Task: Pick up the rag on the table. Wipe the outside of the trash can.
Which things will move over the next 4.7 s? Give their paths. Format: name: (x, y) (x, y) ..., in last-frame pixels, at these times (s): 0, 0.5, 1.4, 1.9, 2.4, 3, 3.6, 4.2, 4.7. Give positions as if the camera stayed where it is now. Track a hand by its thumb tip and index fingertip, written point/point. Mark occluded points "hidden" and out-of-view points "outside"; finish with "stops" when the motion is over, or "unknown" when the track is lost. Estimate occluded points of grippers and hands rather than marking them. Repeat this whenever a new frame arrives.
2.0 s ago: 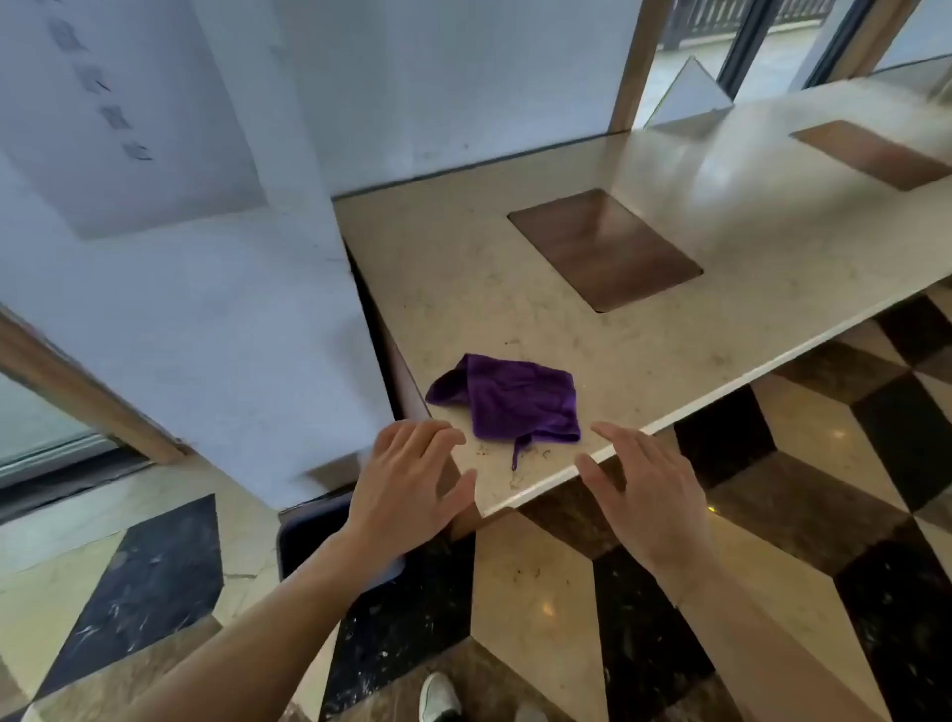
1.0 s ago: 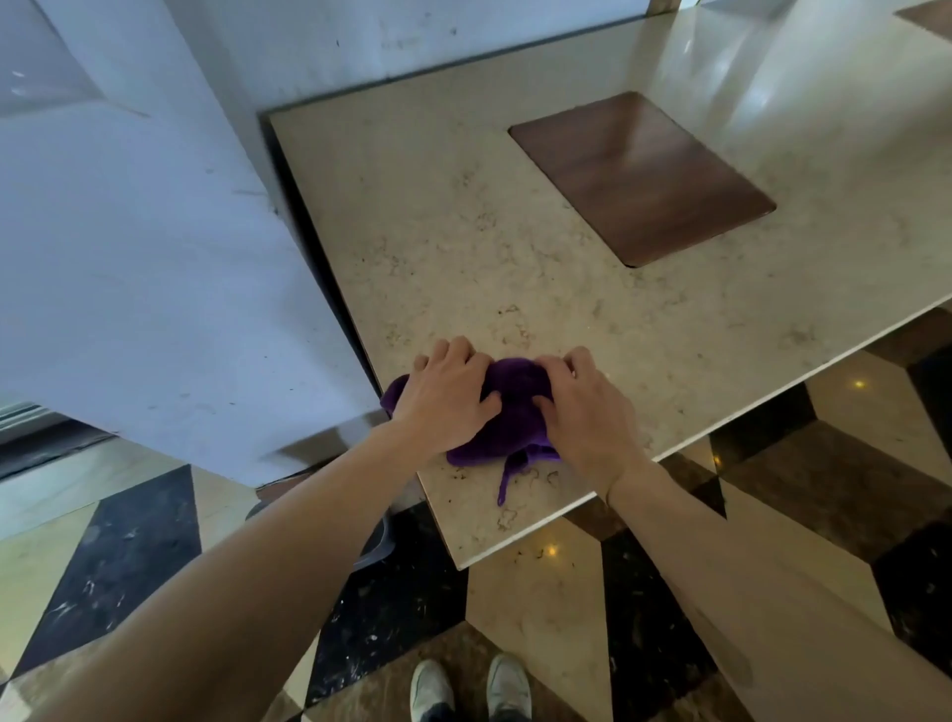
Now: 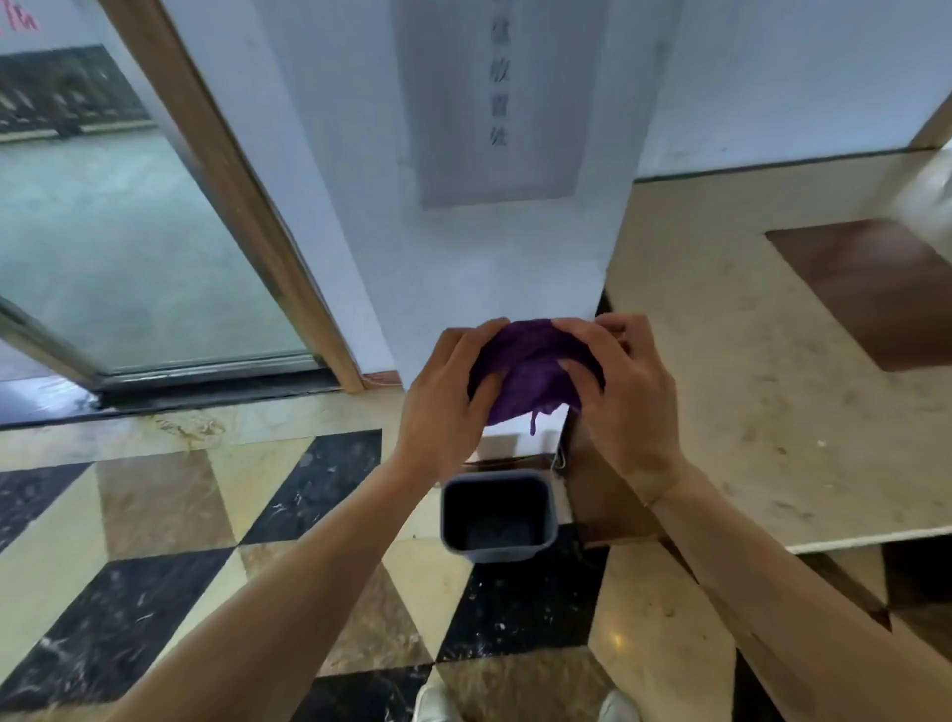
purple rag: (530, 366) (498, 435) (516, 527) (532, 549) (535, 557) (529, 557) (494, 546) (515, 516) (535, 567)
gray plastic trash can: (500, 515) (500, 515) (500, 515) (500, 515) (497, 513) (501, 543) (516, 545) (499, 535) (505, 532)
left hand: (491, 369)/(498, 320) (476, 437)/(476, 408) (510, 521)/(511, 505) (518, 545)/(523, 532) (493, 548)/(488, 540) (479, 524)/(483, 522) (477, 536)/(492, 532) (478, 522)/(492, 519) (485, 526)/(493, 523)
right hand: (570, 358)/(566, 324) (525, 429)/(526, 410) (509, 537)/(524, 507) (529, 546)/(539, 529) (532, 557)/(543, 536) (530, 557)/(535, 533) (471, 553)/(485, 528) (509, 516)/(519, 497) (529, 564)/(535, 549)

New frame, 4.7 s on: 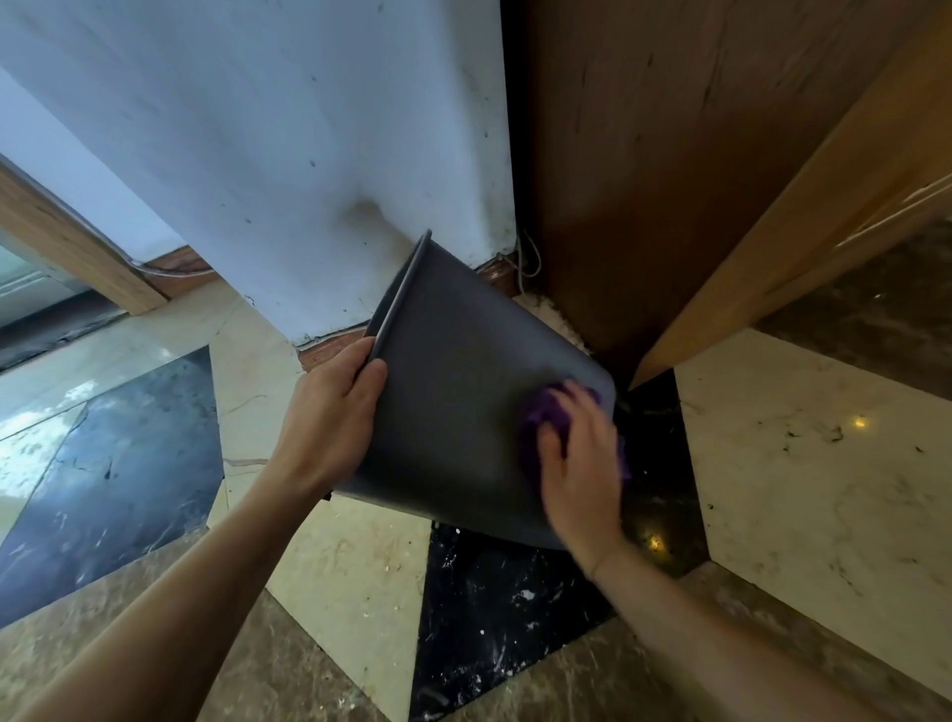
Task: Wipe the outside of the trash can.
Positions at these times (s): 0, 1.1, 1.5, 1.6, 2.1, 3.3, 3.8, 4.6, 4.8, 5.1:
purple rag: (553, 421) (529, 440) (432, 443) (508, 450) (611, 453) (586, 402) (537, 441) (536, 381) (595, 405) (482, 419)
gray plastic trash can: (464, 399) (457, 409) (479, 408) (453, 414) (461, 423) (450, 387) (428, 414) (451, 404) (454, 409) (443, 409)
left hand: (376, 355)/(403, 348) (367, 375)/(395, 374) (372, 379)/(400, 375) (364, 380)/(391, 384) (374, 371)/(390, 380) (371, 287)/(373, 299) (313, 316)/(330, 364) (315, 340)/(326, 392) (317, 344)/(327, 397) (326, 360)/(340, 411)
right hand: (536, 424)/(539, 390) (530, 426)/(532, 401) (422, 455)/(437, 405) (506, 447)/(518, 410) (619, 436)/(628, 438) (607, 378)/(611, 360) (538, 412)/(553, 373) (553, 360)/(558, 333) (612, 382)/(610, 376) (490, 415)/(494, 378)

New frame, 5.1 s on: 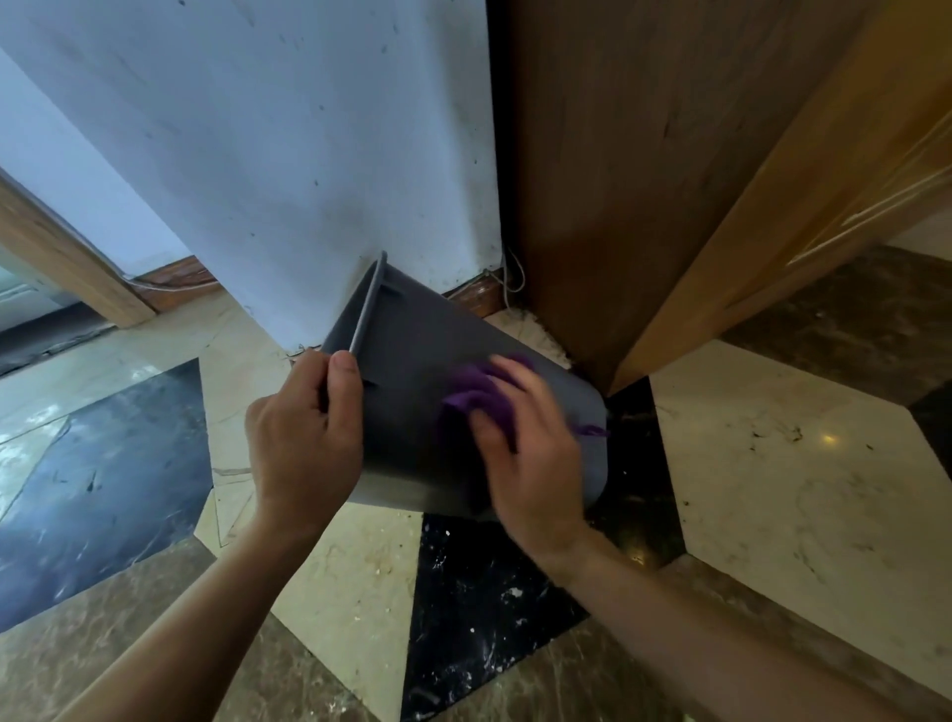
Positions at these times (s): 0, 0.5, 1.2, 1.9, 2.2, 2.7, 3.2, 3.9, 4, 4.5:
purple rag: (476, 409) (474, 363) (571, 414) (574, 451) (593, 442) (575, 475) (409, 366) (397, 349) (436, 349) (556, 470)
gray plastic trash can: (443, 395) (433, 383) (422, 438) (407, 473) (425, 420) (436, 406) (437, 409) (425, 406) (415, 400) (437, 399)
left hand: (337, 351)/(348, 399) (325, 357)/(326, 421) (298, 329)/(329, 331) (342, 296)/(329, 339) (329, 330)/(325, 354) (323, 359)/(327, 370) (359, 363)/(370, 371) (327, 408)/(339, 411) (328, 411)/(339, 413) (359, 411)/(367, 415)
right hand: (484, 404)/(486, 374) (485, 342)/(498, 305) (585, 392)/(588, 373) (590, 428)/(573, 434) (619, 422)/(602, 416) (594, 447)/(582, 439) (423, 359)/(426, 316) (405, 346)/(415, 300) (441, 343)/(443, 305) (562, 455)/(563, 437)

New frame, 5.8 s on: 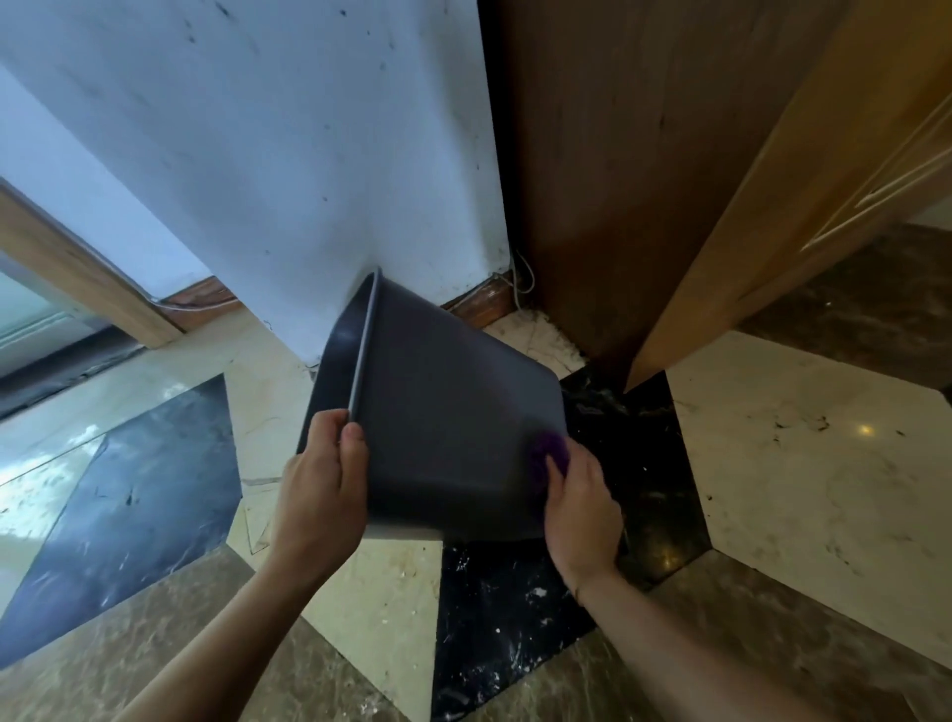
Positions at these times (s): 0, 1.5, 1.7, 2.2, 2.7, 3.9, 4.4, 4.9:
purple rag: (546, 462) (549, 426) (571, 407) (560, 428) (466, 307) (434, 358) (511, 333) (601, 377)
gray plastic trash can: (439, 417) (434, 422) (442, 388) (435, 365) (439, 367) (429, 377) (432, 355) (437, 372)
left hand: (351, 423)/(363, 432) (377, 269)/(373, 294) (383, 256)/(383, 281) (360, 267)/(376, 289) (397, 335)/(405, 348) (379, 381)/(390, 390) (349, 377)/(358, 379) (401, 339)/(400, 349)
right hand: (548, 462)/(556, 444) (559, 401)/(560, 386) (586, 383)/(589, 369) (571, 409)/(572, 391) (458, 309)/(467, 257) (428, 357)/(434, 315) (499, 334)/(505, 312) (589, 361)/(597, 352)

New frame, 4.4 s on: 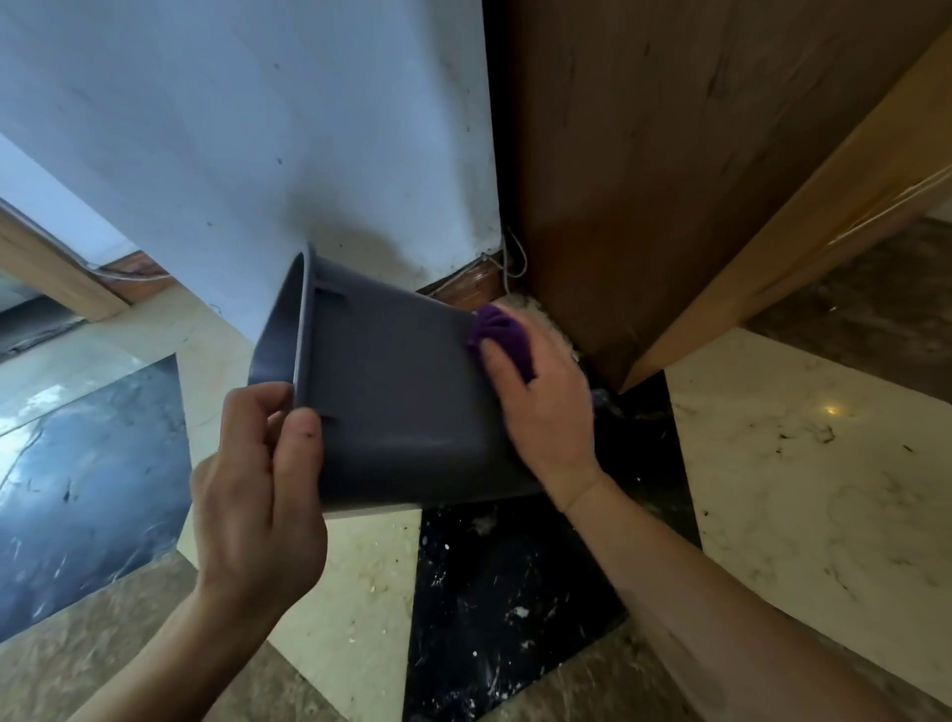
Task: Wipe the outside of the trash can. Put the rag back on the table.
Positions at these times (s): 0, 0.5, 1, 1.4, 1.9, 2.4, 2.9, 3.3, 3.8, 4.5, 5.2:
purple rag: (503, 339) (603, 391) (567, 298) (649, 318) (611, 345) (586, 339) (634, 261) hidden hidden hidden hidden
gray plastic trash can: (402, 387) (405, 424) (419, 414) (456, 390) (413, 412) (405, 393) (351, 312) stops
left hand: (291, 411)/(305, 412) (360, 367)/(360, 376) (404, 310)/(436, 343) (287, 408)/(319, 423) (212, 385)/(238, 400) (224, 387)/(247, 398) (208, 299)/(200, 289) unknown
right hand: (488, 341)/(496, 312) (592, 374)/(599, 360) (499, 266)/(513, 237) (590, 248)/(591, 226) (565, 286)/(564, 271) (538, 271)/(542, 261) (626, 88)/(626, 107) unknown

